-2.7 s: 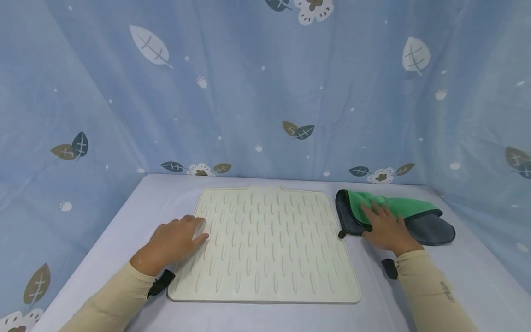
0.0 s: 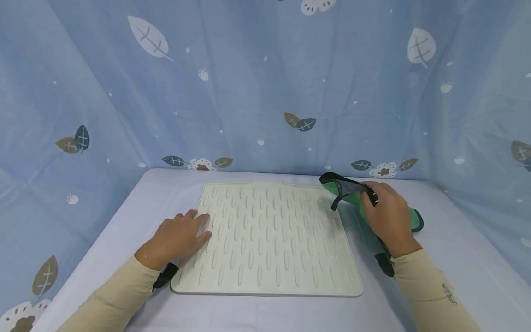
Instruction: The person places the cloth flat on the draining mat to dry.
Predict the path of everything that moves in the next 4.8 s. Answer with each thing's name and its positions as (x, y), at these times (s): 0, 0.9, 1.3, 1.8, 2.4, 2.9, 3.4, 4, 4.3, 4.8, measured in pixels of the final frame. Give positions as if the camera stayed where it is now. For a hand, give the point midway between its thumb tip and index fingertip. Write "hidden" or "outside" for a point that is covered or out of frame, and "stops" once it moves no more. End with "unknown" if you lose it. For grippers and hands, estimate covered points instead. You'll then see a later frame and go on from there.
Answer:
green and gray cloth: (367, 207) (347, 208) (340, 209) (334, 212) (327, 213) (315, 208) (300, 207) (291, 221) (293, 230) (292, 236)
right hand: (365, 188) (354, 190) (348, 193) (343, 196) (335, 198) (320, 191) (298, 191) (271, 208) (265, 220) (261, 249)

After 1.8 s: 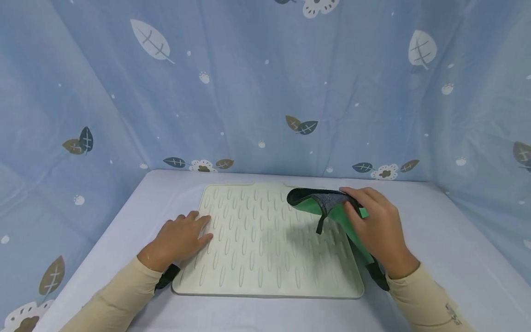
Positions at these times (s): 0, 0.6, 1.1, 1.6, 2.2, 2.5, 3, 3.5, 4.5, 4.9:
green and gray cloth: (336, 213) (329, 214) (317, 209) (302, 208) (293, 223) (295, 231) (293, 237) stops
left hand: (206, 229) (206, 229) (206, 229) (206, 229) (207, 229) (208, 229) (207, 228) (207, 229) (242, 248) (244, 255)
right hand: (344, 197) (337, 199) (322, 192) (300, 192) (272, 209) (267, 221) (263, 250) (263, 250) (266, 256) (268, 251)

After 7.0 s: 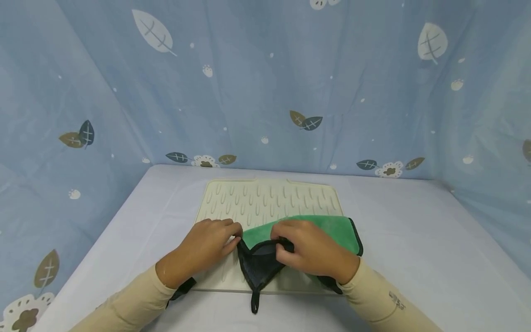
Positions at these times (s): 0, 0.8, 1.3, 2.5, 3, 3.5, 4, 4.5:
green and gray cloth: (299, 245) (299, 246) (297, 246) (290, 251) (290, 252) (289, 252) (285, 248) (280, 245)
left hand: (237, 240) (239, 245) (231, 243) (237, 229) (234, 240) (224, 247) (221, 232) (216, 221)
right hand: (273, 248) (283, 244) (286, 245) (277, 248) stops

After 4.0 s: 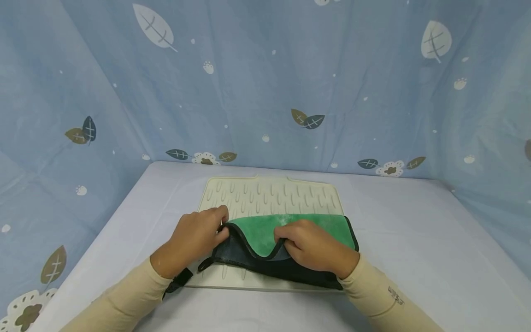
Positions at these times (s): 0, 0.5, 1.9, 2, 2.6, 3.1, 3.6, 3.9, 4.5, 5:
left hand: (222, 229) (216, 218) (219, 230) (219, 231) (223, 232) (223, 235) (221, 239) (222, 245) (221, 234) (219, 218)
right hand: (279, 244) (279, 244) (285, 250) (285, 250) (278, 247) (285, 256) (293, 256) (295, 255) (295, 254) (288, 247)

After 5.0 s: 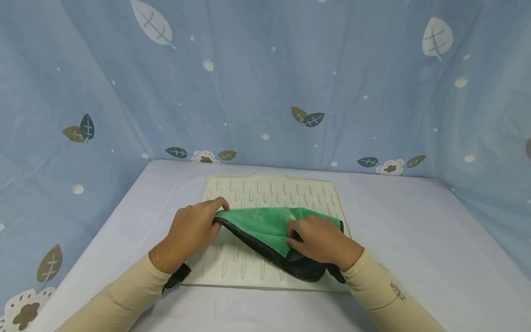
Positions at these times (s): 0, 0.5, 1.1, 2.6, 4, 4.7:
green and gray cloth: (280, 237) (276, 234) (275, 238) (271, 243) stops
left hand: (218, 217) (216, 213) (220, 239) (223, 237) (226, 244) (225, 248)
right hand: (289, 246) (285, 244) (287, 252) (284, 231) (293, 233) (285, 233)

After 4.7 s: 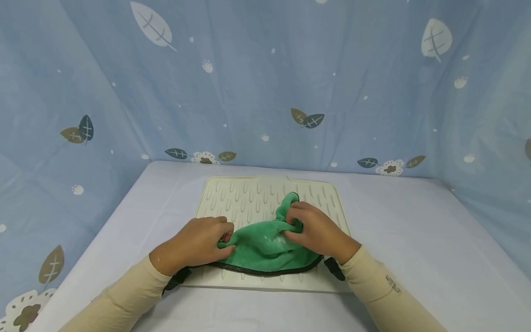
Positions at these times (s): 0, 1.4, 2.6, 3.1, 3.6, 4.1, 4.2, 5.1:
left hand: (225, 250) (231, 248) (232, 244) (234, 236) (235, 247) (235, 245) (234, 243) (234, 239)
right hand: (285, 234) (280, 225) (289, 232) (293, 229) (281, 225) (288, 224) (290, 223) (289, 201)

